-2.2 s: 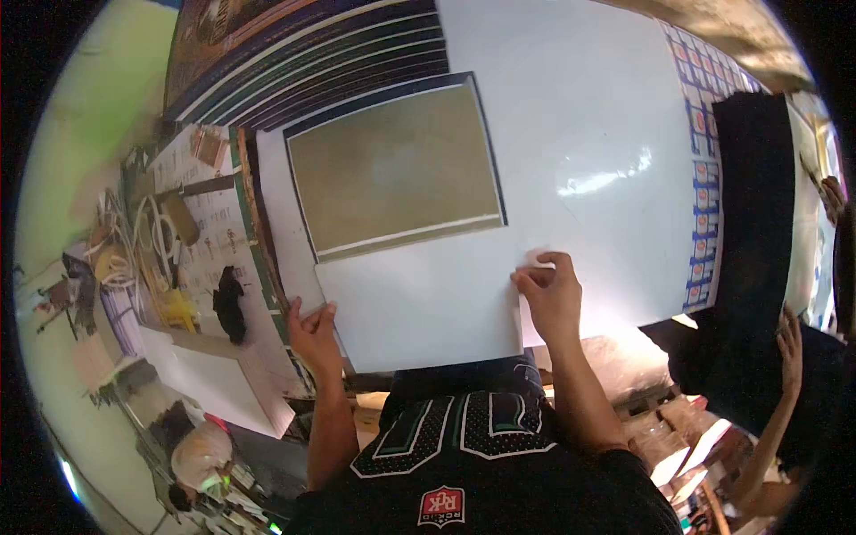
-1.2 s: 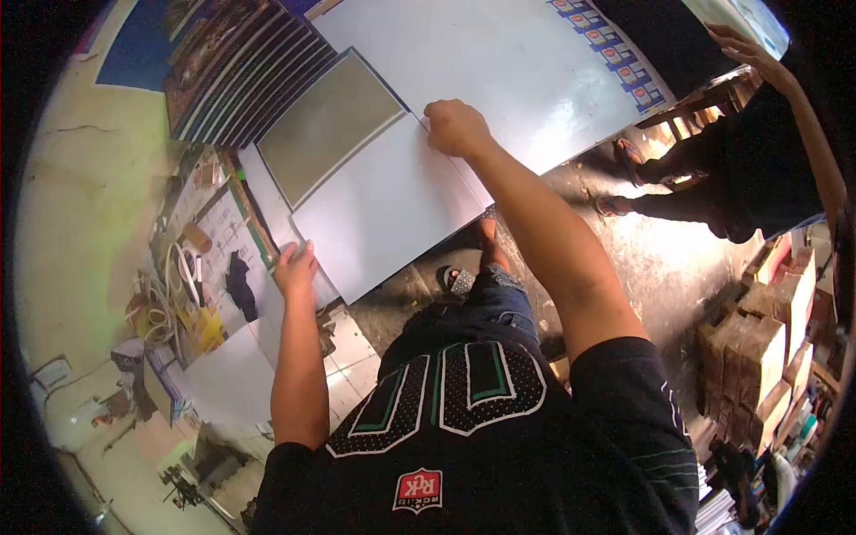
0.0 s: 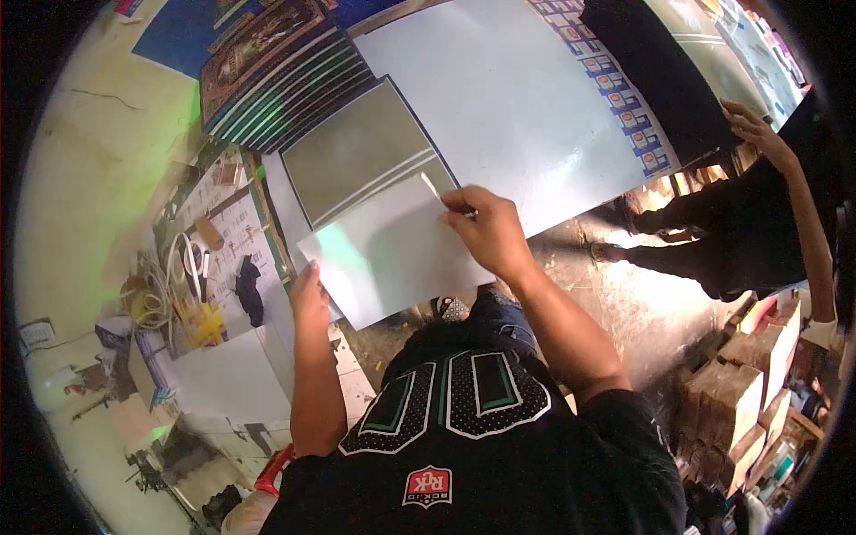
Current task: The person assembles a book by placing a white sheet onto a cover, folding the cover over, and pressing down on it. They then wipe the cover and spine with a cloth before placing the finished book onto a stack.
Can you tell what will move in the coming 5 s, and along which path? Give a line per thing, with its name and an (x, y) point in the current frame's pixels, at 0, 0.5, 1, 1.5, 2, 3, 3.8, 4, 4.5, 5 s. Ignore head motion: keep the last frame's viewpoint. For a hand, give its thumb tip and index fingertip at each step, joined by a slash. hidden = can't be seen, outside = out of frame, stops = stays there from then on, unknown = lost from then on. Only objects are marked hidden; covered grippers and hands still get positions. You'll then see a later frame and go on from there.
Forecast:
white block of book pages: (392, 251) (549, 162) (557, 153) (548, 162) (401, 253) (383, 233) (386, 235) (389, 239) (388, 229) (388, 246)
left hand: (316, 263)/(316, 262) (438, 147)/(435, 145) (461, 129)/(453, 121) (444, 142)/(443, 132) (329, 278)/(330, 278) (326, 265)/(310, 267) (327, 267)/(314, 270) (330, 275)/(313, 274) (327, 265)/(309, 265) (327, 260)/(308, 255)
right hand: (449, 213)/(451, 194) (649, 192)/(655, 179) (644, 181)/(649, 172) (649, 183)/(653, 172) (479, 197)/(481, 184) (453, 183)/(455, 176) (455, 188)/(458, 181) (458, 189)/(460, 181) (452, 180)/(451, 169) (449, 183)/(451, 174)

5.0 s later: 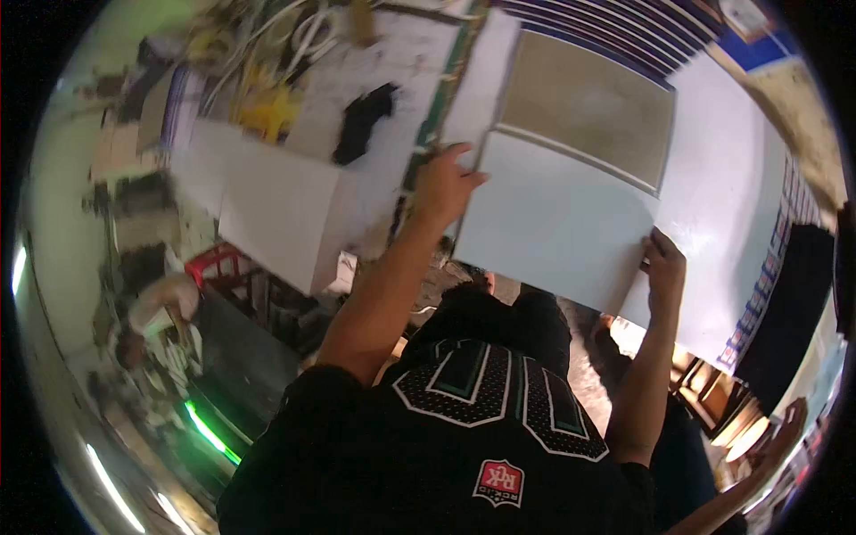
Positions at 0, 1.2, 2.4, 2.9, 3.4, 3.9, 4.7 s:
white block of book pages: (556, 223) (553, 213) (573, 226) (565, 221) (566, 221) (571, 224) (575, 223)
left hand: (488, 174)/(466, 145) (483, 174)/(460, 135) (492, 169)/(463, 132) (475, 160)/(457, 129) (480, 162)/(462, 132) (485, 163)/(468, 140) (493, 149)/(468, 119)
right hand: (648, 235)/(649, 224) (648, 231)/(654, 222) (647, 246)/(652, 243) (658, 242)/(653, 238) (653, 241)/(652, 235) (643, 249)/(657, 241) (661, 226)/(675, 220)

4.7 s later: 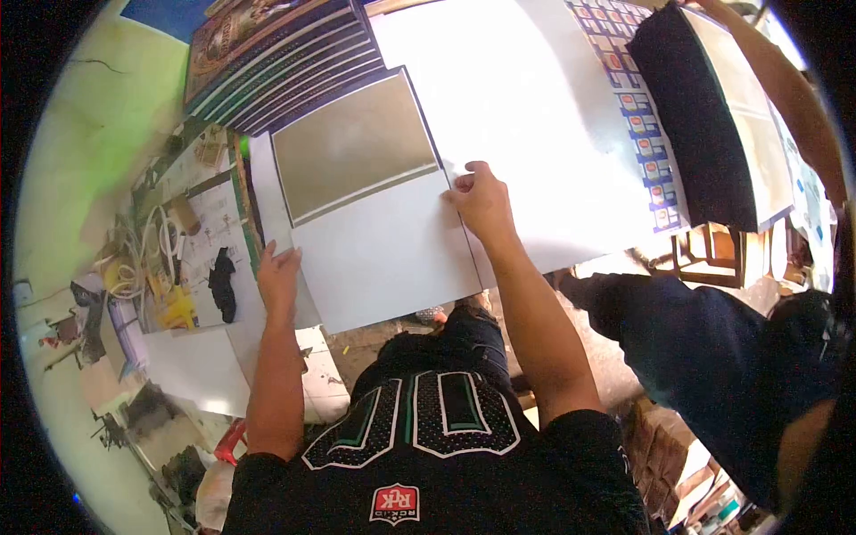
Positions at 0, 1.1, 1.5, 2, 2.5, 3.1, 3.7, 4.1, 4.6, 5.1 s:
white block of book pages: (384, 253) (369, 238) (372, 253) (352, 279) (368, 257) (364, 243) (357, 252) (354, 268) (333, 309) hidden
navy illustrated hardcover case: (356, 150) (356, 150) (351, 157) (413, 165) (433, 162) (458, 163) (445, 168) (378, 219) (367, 260) (367, 263)
left hand: (298, 249)/(276, 240) (298, 245)/(277, 234) (384, 323)/(363, 291) (339, 333)/(332, 302) (337, 304)/(335, 272) (367, 272)/(371, 197) (366, 273)/(371, 198) (341, 309)/(302, 294) (315, 309)/(317, 291) (318, 312)/(321, 296)
right hand: (450, 193)/(466, 174) (440, 163)/(448, 148) (385, 68)/(390, 64) (508, 122)/(538, 124) (469, 97)/(441, 124) (461, 87)/(425, 134) (442, 118)/(419, 151) (314, 233)/(332, 187) (318, 300)/(306, 248) (325, 296)/(317, 248)

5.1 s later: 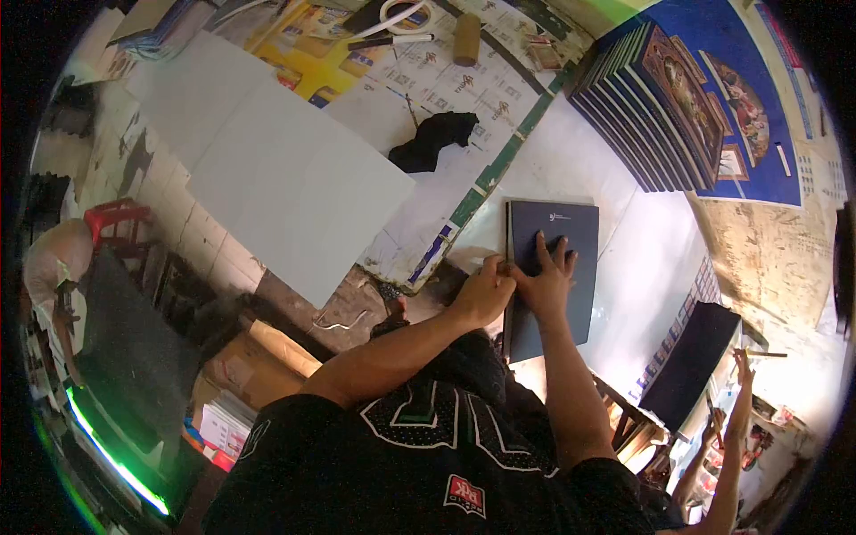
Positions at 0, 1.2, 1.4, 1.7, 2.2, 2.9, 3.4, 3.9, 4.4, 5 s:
white block of book pages: hidden hidden hidden hidden (640, 289) (606, 417) (619, 428) (607, 379) (567, 375) hidden
navy illustrated hardcover case: (551, 278) (548, 272) (557, 285) (600, 318) (552, 319) (575, 338) (586, 353) (569, 291) (558, 281) (598, 228)
left hand: (505, 275)/(497, 257) (505, 322)/(507, 318) (521, 346)/(523, 332) (540, 307)/(539, 287) (510, 270)/(532, 257) (710, 418)/(737, 352) (735, 499)/(731, 423) (571, 97)/(651, 126) (562, 148)/(623, 92) (514, 157)/(546, 139)
right hand: (507, 265)/(540, 231) (526, 263)/(546, 242) (539, 297)/(554, 264) (644, 366)/(663, 336) (593, 443)/(625, 450) (595, 390)/(610, 380) (595, 387)/(601, 375) (600, 427)/(614, 444) (583, 426)/(595, 441) (688, 298)/(687, 284)

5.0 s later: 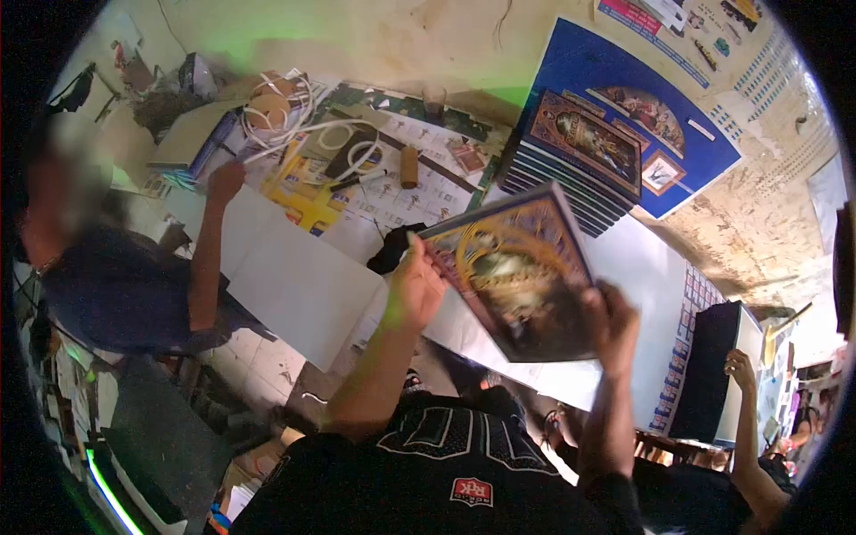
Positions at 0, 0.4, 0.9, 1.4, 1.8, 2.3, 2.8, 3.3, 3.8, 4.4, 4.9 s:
navy illustrated hardcover case: (519, 274) (631, 101) (581, 133) (607, 141) (598, 128) (587, 138) stops
open navy hardcover case with brown lining: hidden hidden hidden (664, 326) (664, 326) (664, 326) (635, 345) (552, 302) (535, 281) (537, 270) (537, 270)
white block of book pages: (301, 288) (301, 288) (301, 288) (301, 288) (301, 288) (301, 288) (301, 288) (301, 288) (301, 288) (318, 300) (518, 313)
left hand: (408, 237)/(436, 222) (432, 257)/(437, 253) (435, 269)/(437, 268) (419, 278)/(424, 273) (391, 318)/(399, 310) (566, 287)/(561, 291) (631, 291)/(628, 295) (523, 250)/(519, 244) (472, 255)/(462, 226) (235, 350)/(225, 340) (449, 284)/(446, 268)
right hand: (588, 288)/(593, 280) (662, 80)/(665, 82) (591, 149)/(588, 133) (625, 161)/(631, 156) (602, 120)/(603, 116) (682, 254)/(675, 258) (680, 328)/(676, 343) (615, 304)/(618, 302) (603, 285)/(610, 280) (369, 341)/(341, 322) (587, 330)/(597, 318)

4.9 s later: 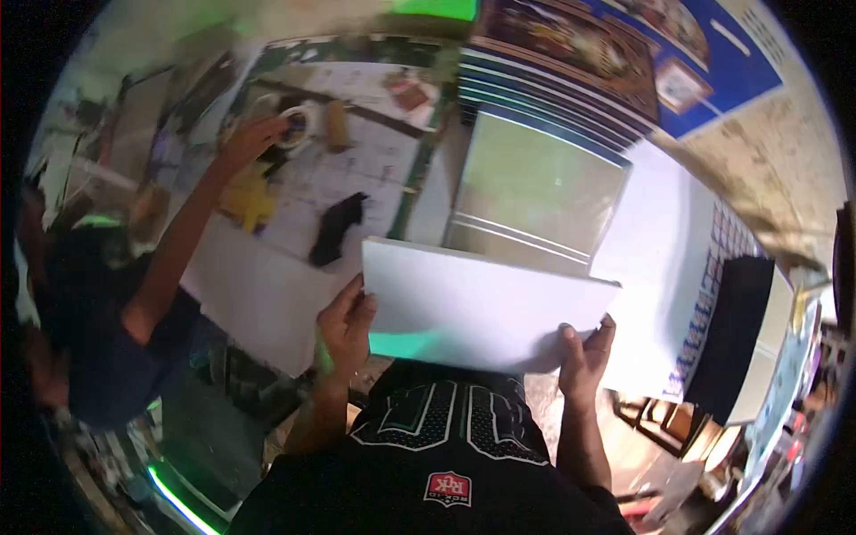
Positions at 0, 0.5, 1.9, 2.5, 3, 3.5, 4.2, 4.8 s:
white block of book pages: (475, 308) (517, 309) (509, 285) stops
left hand: (369, 295)/(367, 269) (444, 279)/(440, 270) (439, 259)/(432, 255) (438, 262)/(430, 257) (439, 260)/(432, 253) (441, 258)/(433, 256) (443, 262)/(425, 245) (439, 263)/(423, 247)
right hand: (568, 328)/(587, 303) (587, 319)/(591, 311) (584, 295)/(582, 290) stops

